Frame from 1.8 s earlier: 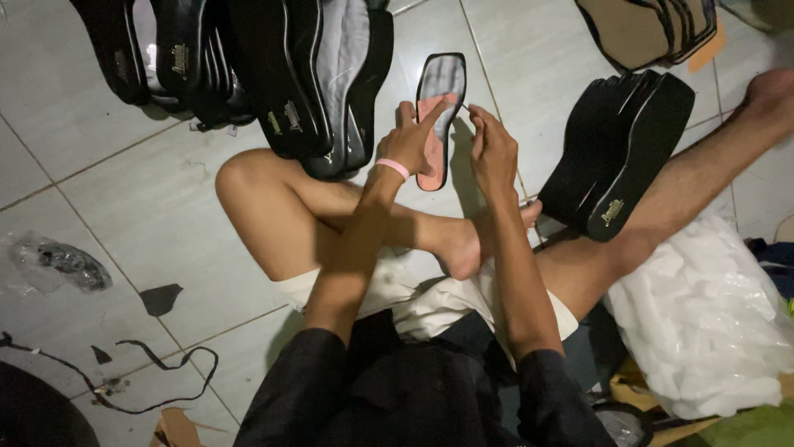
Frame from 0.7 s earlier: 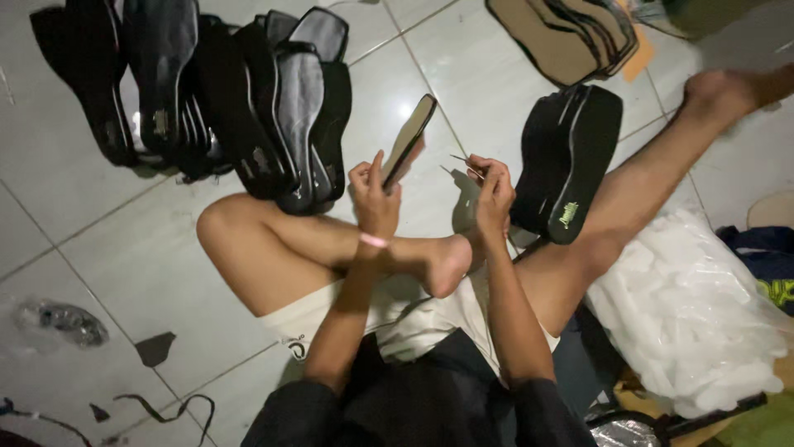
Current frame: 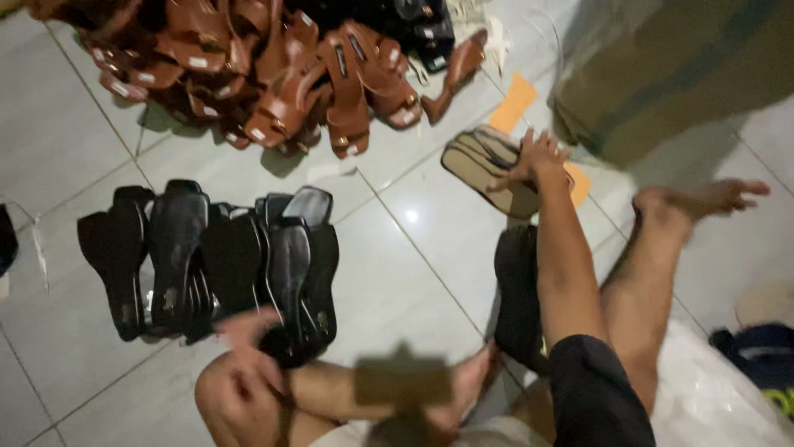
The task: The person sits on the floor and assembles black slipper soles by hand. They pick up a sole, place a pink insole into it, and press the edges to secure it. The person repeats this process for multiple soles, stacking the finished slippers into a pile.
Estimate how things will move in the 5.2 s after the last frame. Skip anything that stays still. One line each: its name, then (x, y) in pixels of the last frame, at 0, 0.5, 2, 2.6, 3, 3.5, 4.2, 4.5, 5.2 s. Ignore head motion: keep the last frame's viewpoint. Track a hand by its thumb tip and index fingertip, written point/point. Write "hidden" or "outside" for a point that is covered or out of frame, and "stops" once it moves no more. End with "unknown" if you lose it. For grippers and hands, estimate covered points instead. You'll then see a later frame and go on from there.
pink insole template: (246, 329) (337, 279) (338, 294) stops
black slipper sole with tan underside: (494, 174) (435, 254) hidden hidden (432, 347) (432, 347) (441, 316) (378, 271) (404, 300)
black slipper sole: hidden hidden (434, 281) (580, 285) (563, 276) (566, 281) hidden hidden hidden
black slipper sole: hidden hidden hidden (435, 292) (393, 266) (380, 278) (380, 278) hidden hidden
black slipper sole: hidden hidden hidden hidden hidden (426, 291) (567, 277) (564, 285) (564, 285)
left hand: (248, 354)/(263, 359) (338, 300)/(329, 284) (429, 335)/(405, 302) (445, 330)/(408, 291) (403, 305)/(366, 278) (429, 329)/(405, 301) (439, 336)/(420, 301) (406, 299)/(376, 281) (408, 267)/(387, 242)
right hand: (490, 183)/(531, 116) (460, 265)/(444, 224) (450, 323)/(475, 298) (576, 306)/(581, 285) (568, 284)/(592, 267) (445, 350)/(463, 327) (582, 277)/(600, 265) (614, 312)/(633, 305) (413, 277)/(433, 252)

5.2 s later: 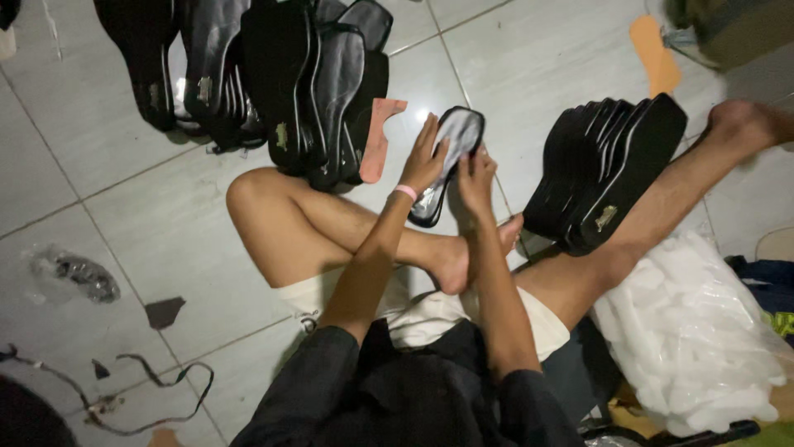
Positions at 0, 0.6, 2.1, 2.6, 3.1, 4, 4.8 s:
pink insole template: (377, 139) (381, 132) (433, 184) (437, 184) (435, 185) (436, 185) (435, 178)
left hand: (459, 128)/(441, 97) (381, 161)/(367, 119) (415, 226)/(427, 183) (412, 226)/(429, 183) (411, 225)/(427, 186) (426, 212)/(445, 158) (428, 217)/(451, 153)
right hand: (458, 142)/(484, 122) (482, 177)/(489, 161) (429, 224)/(441, 178) (432, 226)/(442, 181) (431, 225)/(440, 179) (473, 183)/(475, 170) (443, 209)/(437, 193)

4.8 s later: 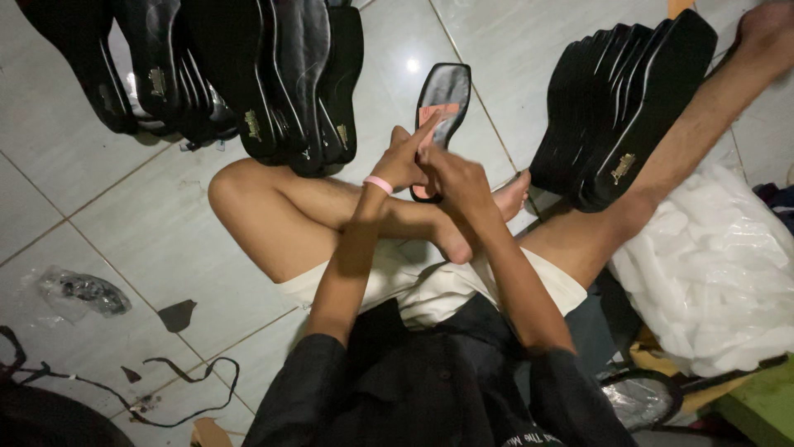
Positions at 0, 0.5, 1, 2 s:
pink insole template: (428, 139) (424, 122) (353, 83) (424, 147)
black slipper sole with tan underside: (439, 124) (438, 115) (259, 66) (259, 66)
left hand: (427, 181)/(442, 107) (428, 154)/(421, 126) (369, 120)/(353, 89) (405, 192)/(419, 154)
right hand: (441, 171)/(433, 154) (504, 148)/(492, 142) (506, 143)/(495, 143) (428, 182)/(432, 141)

